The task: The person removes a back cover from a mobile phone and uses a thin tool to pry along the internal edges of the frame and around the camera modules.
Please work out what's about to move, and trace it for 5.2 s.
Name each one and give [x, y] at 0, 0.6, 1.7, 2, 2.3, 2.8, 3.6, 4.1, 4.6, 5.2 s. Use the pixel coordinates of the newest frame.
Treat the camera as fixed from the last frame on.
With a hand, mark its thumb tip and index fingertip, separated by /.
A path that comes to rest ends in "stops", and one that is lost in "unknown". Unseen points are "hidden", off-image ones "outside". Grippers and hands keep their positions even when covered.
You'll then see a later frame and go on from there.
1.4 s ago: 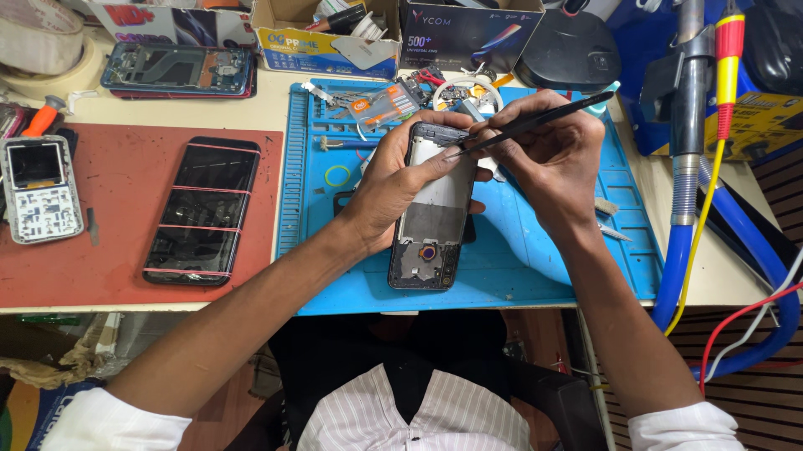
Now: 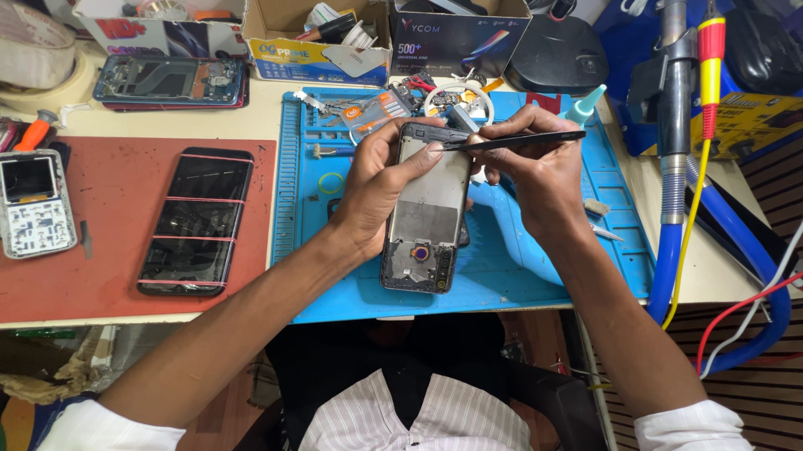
black tweezers: [514, 142] [515, 140] [515, 141] [516, 144] [517, 146] [513, 145] [516, 143] [516, 144] [525, 143] [527, 161]
left hand: [441, 153]/[447, 127] [442, 154]/[452, 115] [446, 164]/[459, 129] [446, 164]/[459, 134] [447, 166]/[462, 139] [448, 166]/[462, 142] [450, 169]/[459, 136] [444, 167]/[459, 133] [439, 166]/[458, 126] [433, 166]/[450, 117]
right hand: [480, 146]/[492, 134] [488, 146]/[494, 132] [498, 150]/[502, 139] [495, 152]/[502, 140] [494, 154]/[501, 144] [493, 153]/[500, 143] [496, 149]/[502, 138] [492, 151]/[501, 141] [488, 155]/[494, 138] [479, 167]/[491, 154]

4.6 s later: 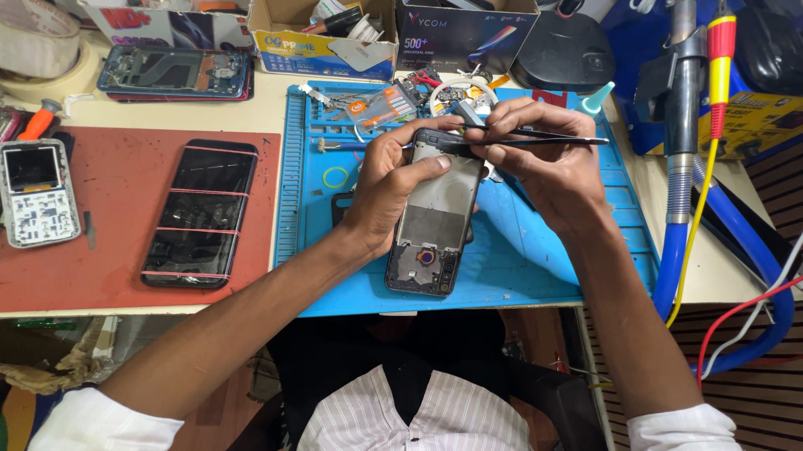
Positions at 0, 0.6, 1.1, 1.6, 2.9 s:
opened smartphone without back cover: [434, 212] [433, 211] [433, 211] [433, 212] [388, 158]
black tweezers: [532, 140] [534, 159] [528, 162] [529, 152] [518, 169]
left hand: [446, 162]/[465, 123] [439, 162]/[457, 114] [431, 156]/[455, 114] [437, 149]/[460, 110] [321, 86]/[379, 75]
right hand: [495, 152]/[501, 135] [485, 164]/[498, 151] [479, 166]/[493, 154] [488, 158]/[499, 148] [479, 192]/[487, 176]

